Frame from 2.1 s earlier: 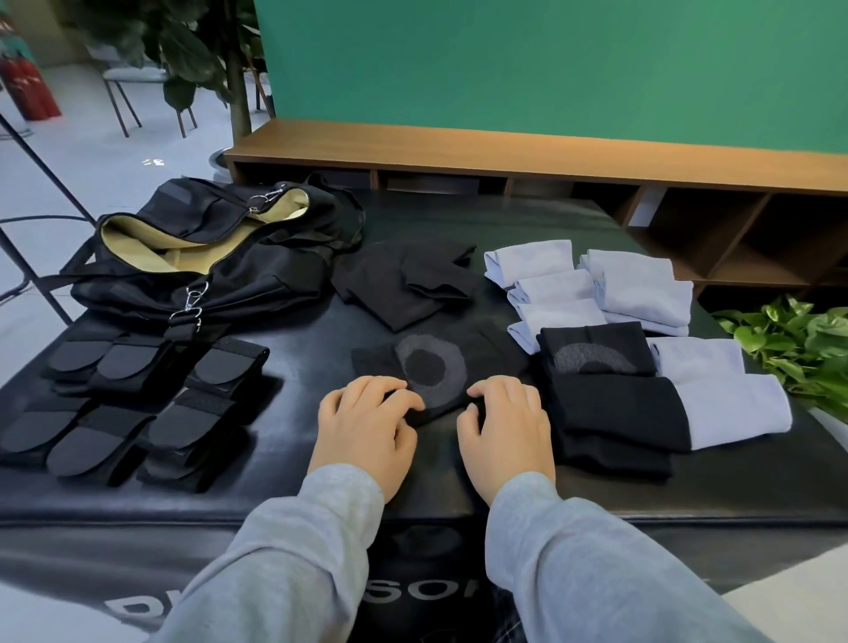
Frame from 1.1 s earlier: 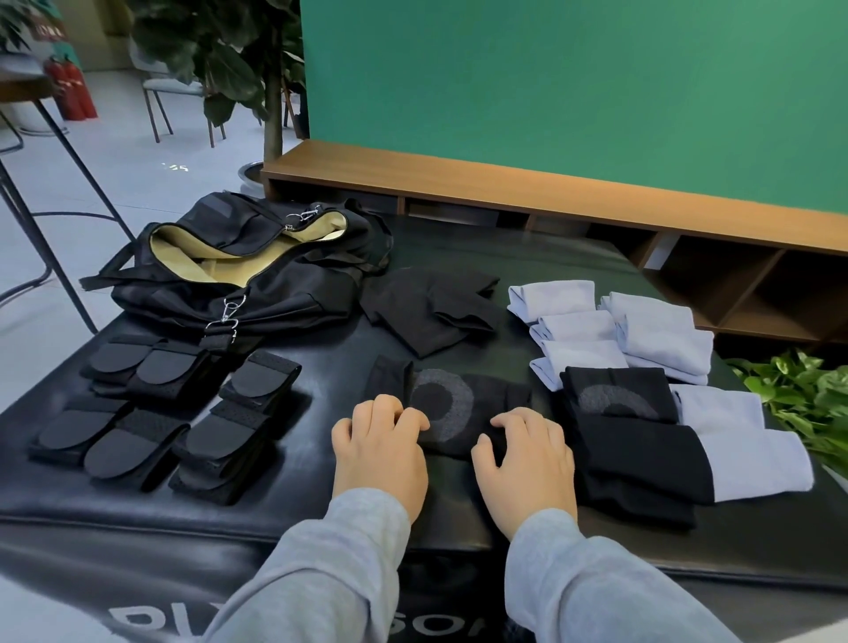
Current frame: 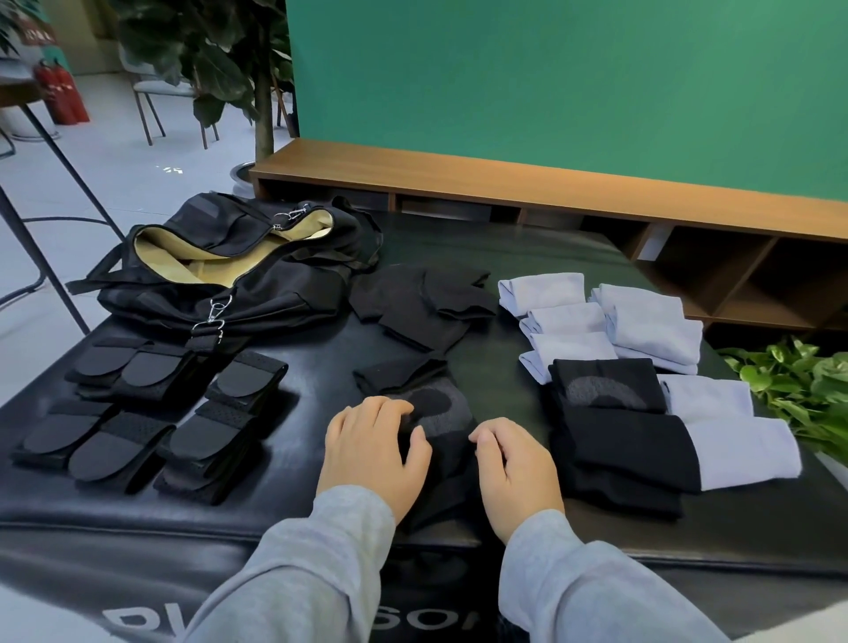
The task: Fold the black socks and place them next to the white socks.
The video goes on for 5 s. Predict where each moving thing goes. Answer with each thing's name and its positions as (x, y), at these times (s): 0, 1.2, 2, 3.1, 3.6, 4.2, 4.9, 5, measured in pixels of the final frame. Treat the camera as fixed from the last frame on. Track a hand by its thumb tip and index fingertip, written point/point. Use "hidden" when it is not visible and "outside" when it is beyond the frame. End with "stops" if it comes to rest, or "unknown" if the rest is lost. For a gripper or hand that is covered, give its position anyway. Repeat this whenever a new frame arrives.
black sock with grey ring: (432, 431) (429, 444) (427, 444) (430, 426) (431, 426) (421, 452) stops
left hand: (417, 419)/(414, 397) (419, 490)/(418, 471) (433, 538)/(422, 460) (374, 454)/(409, 440) (382, 463)/(414, 420) (387, 430)/(381, 415) (403, 429)/(380, 389) (404, 433)/(380, 388)
right hand: (483, 429)/(468, 450) (462, 481)/(445, 471) (456, 523)/(439, 491) (475, 449)/(459, 432) (469, 468)/(448, 425) (468, 456)/(463, 447) (454, 442)/(483, 473) (461, 433)/(489, 469)

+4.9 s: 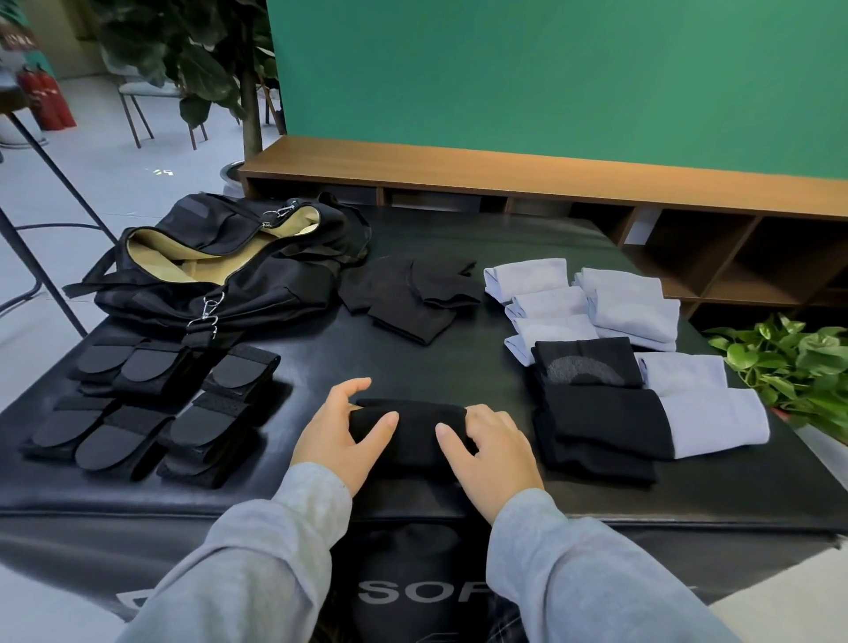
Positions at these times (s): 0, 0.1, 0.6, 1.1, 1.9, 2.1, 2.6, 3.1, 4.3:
black sock with grey ring: (411, 432) (412, 430) (410, 426) (413, 432) (430, 433) (433, 437) (442, 418) (459, 371) (478, 361)
black sock with grey ring: (441, 284) (441, 284) (441, 284) (441, 284) (441, 284) (441, 284) (441, 284) (441, 284) (408, 293)
left hand: (391, 412)/(369, 375) (392, 415)/(369, 375) (376, 393)/(360, 375) (376, 398)/(376, 391) (411, 439)/(405, 426) (426, 467)/(423, 433) (418, 460)/(426, 419) (437, 375)/(448, 351) (423, 309)/(394, 307)
right hand: (440, 422)/(467, 449) (446, 414)/(473, 446) (451, 400)/(457, 429) (447, 413)/(449, 396) (469, 401)/(473, 401) (474, 408)/(475, 403) (548, 339)/(548, 327) (539, 363)/(538, 340) (548, 354)/(537, 344)

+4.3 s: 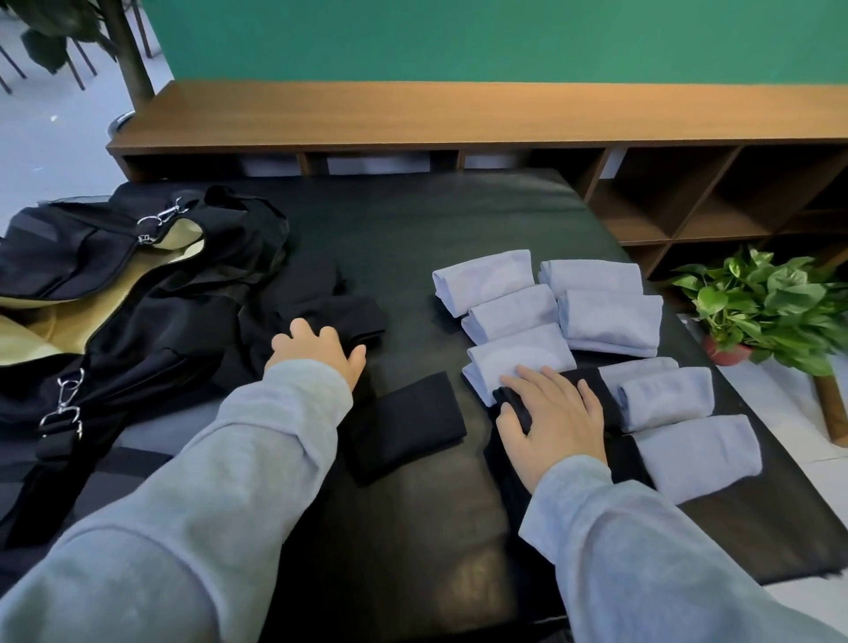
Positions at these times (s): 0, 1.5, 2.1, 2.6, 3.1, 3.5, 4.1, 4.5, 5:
black sock with grey ring: (339, 320) (365, 318) (357, 325) (349, 332) (347, 336) (344, 338) (345, 352) (304, 420) (284, 546)
left hand: (360, 341)/(326, 336) (364, 349)/(361, 306) (320, 327)/(335, 328) (338, 363)/(351, 338) (333, 378)/(338, 330) (340, 394)/(351, 349) (334, 383)/(326, 320) (276, 523)/(269, 455) outside/(304, 622)
right hand: (512, 408)/(500, 372) (513, 403)/(501, 377) (512, 402)/(502, 383) (511, 405)/(502, 383) (512, 406)/(504, 384) (514, 407)/(506, 389) (502, 413)/(502, 393) (379, 497)/(367, 424) (378, 572)/(342, 532)

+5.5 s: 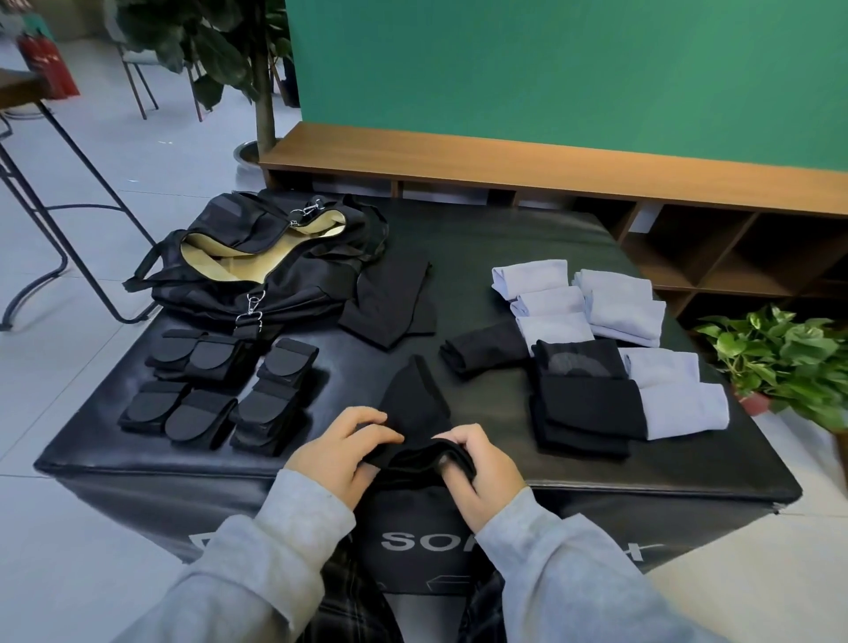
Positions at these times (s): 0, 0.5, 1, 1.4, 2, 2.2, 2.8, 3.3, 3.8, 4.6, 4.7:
black sock with grey ring: (416, 424) (415, 393) (404, 421) (401, 416) (399, 406) (399, 403) (402, 397) (396, 391) (408, 397) (401, 401) (399, 400)
left hand: (365, 471)/(400, 434) (365, 388)/(410, 369) (381, 493)/(387, 466) (400, 472)/(389, 456) (393, 425)/(361, 446) (380, 438)/(364, 435) (406, 433)/(407, 425) (393, 452)/(403, 445) (385, 478)/(402, 449) (392, 476)/(392, 450) (408, 485)/(390, 459)
right hand: (436, 456)/(429, 444) (445, 417)/(435, 384) (444, 472)/(433, 457) (433, 456)/(430, 440) (437, 420)/(449, 438) (438, 428)/(454, 431) (441, 404)/(446, 383) (413, 344)/(401, 315) (421, 459)/(413, 447) (430, 469)/(396, 429) (438, 461)/(403, 422)

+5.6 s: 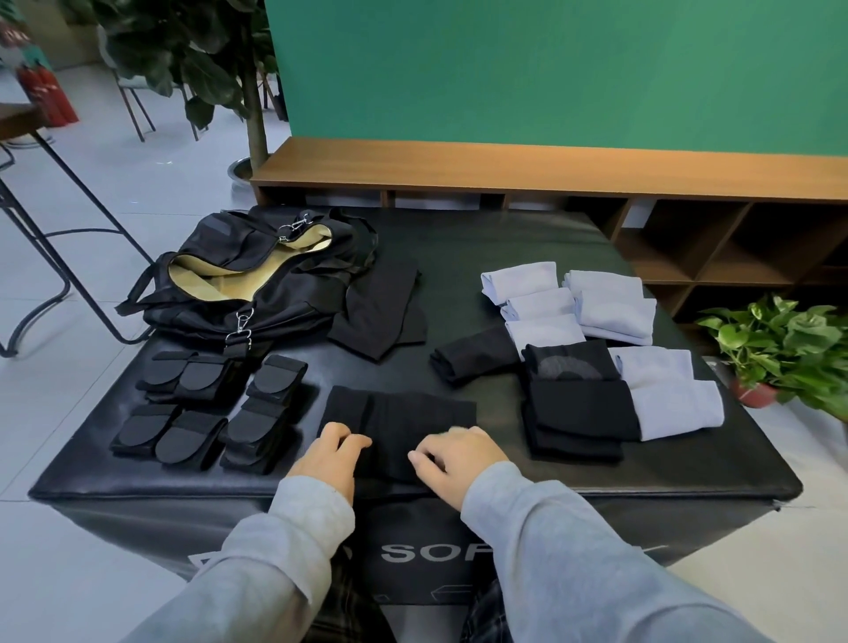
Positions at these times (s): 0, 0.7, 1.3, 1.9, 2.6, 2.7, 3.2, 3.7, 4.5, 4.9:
black sock with grey ring: (398, 427) (405, 422) (402, 440) (399, 440) (391, 411) (391, 415) (391, 416) (392, 415) (406, 412) (405, 411)
left hand: (342, 457)/(360, 418) (368, 435)/(363, 405) (377, 498)/(390, 447) (349, 477)/(382, 456) (383, 456)/(372, 404) (381, 446)/(367, 399) (353, 448)/(364, 432) (382, 470)/(385, 434) (384, 440)/(381, 377) (376, 402)/(363, 366)
right hand: (412, 448)/(419, 459) (441, 443)/(428, 449) (463, 464)/(439, 445) (455, 489)/(430, 439) (433, 442)/(449, 460) (429, 432)/(446, 451) (439, 430)/(455, 443) (424, 467)/(422, 431) (443, 427)/(448, 432) (429, 429)/(434, 418)

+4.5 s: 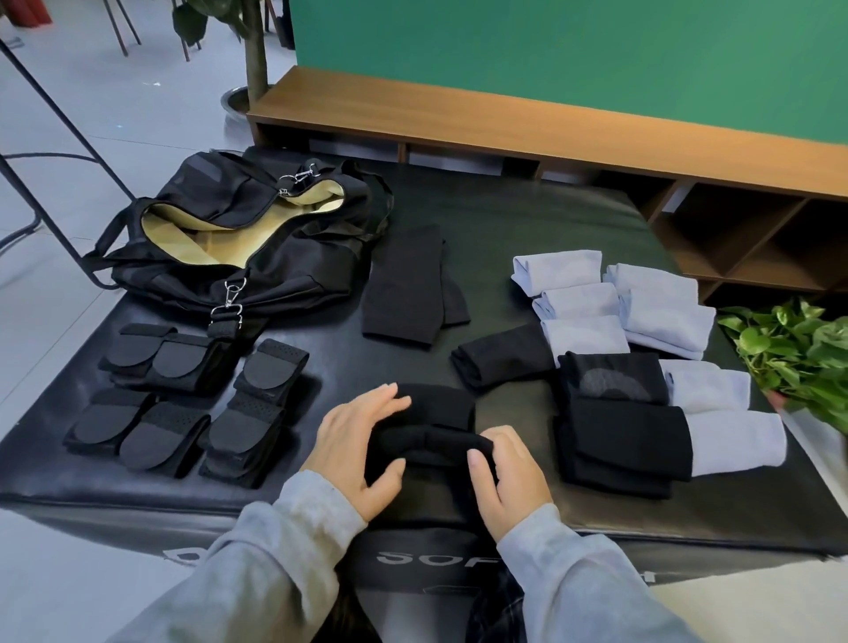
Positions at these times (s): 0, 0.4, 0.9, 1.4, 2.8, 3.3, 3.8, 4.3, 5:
black sock with grey ring: (427, 427) (424, 423) (426, 415) (427, 415) (463, 452) (499, 444) (533, 409) (508, 354) (482, 353)
left hand: (399, 461)/(401, 385) (390, 409)/(376, 364) (389, 389)/(378, 362) (394, 397)/(394, 382) (422, 463)/(443, 452) (434, 439)/(485, 446) (502, 405)/(519, 387) (503, 375)/(495, 326) (447, 366)/(473, 335)
right hand: (471, 450)/(470, 448) (454, 453)/(453, 429) (459, 412)/(484, 450) (458, 416)/(486, 445) (480, 476)/(468, 448) (526, 438)/(549, 387) (565, 405)/(574, 392) (533, 363)/(522, 333) (499, 361)/(506, 337)

